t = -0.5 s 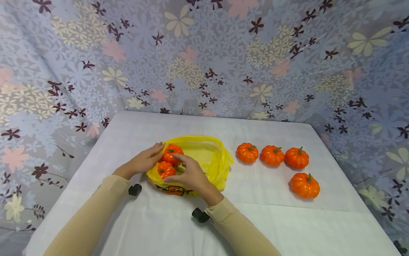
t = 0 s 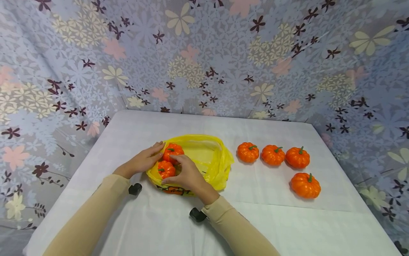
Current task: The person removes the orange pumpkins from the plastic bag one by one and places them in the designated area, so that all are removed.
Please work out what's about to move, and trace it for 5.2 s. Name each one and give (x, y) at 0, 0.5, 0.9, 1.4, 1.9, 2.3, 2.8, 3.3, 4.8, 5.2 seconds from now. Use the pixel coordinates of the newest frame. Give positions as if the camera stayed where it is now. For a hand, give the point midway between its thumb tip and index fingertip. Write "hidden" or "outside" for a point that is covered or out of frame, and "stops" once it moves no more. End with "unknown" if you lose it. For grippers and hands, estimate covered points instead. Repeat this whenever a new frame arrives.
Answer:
small orange pumpkin: (166, 170) (166, 171) (168, 171) (172, 168) (186, 162) (201, 161) (218, 160) (233, 162) (277, 180) (275, 180)
right hand: (171, 168) (171, 171) (171, 172) (178, 167) (192, 160) (208, 158) (224, 158) (240, 160) (283, 179) (283, 176)

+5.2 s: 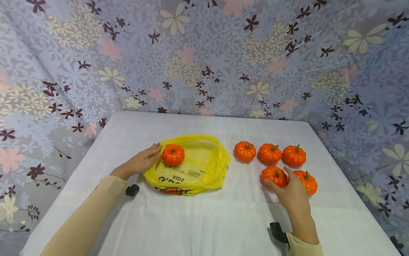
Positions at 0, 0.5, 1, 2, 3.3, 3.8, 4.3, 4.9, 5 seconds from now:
right hand: (280, 174) (276, 160) (261, 158) (219, 158) (186, 155) (180, 155) stops

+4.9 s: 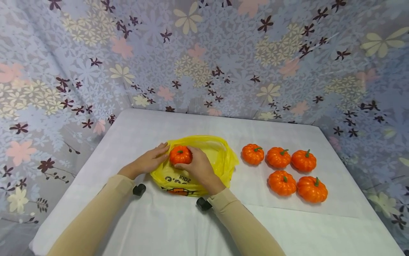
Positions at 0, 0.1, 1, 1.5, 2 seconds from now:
small orange pumpkin: (180, 156) (182, 156) (208, 157) (230, 159) (253, 169)
right hand: (186, 155) (188, 155) (214, 156) (237, 159) (260, 169)

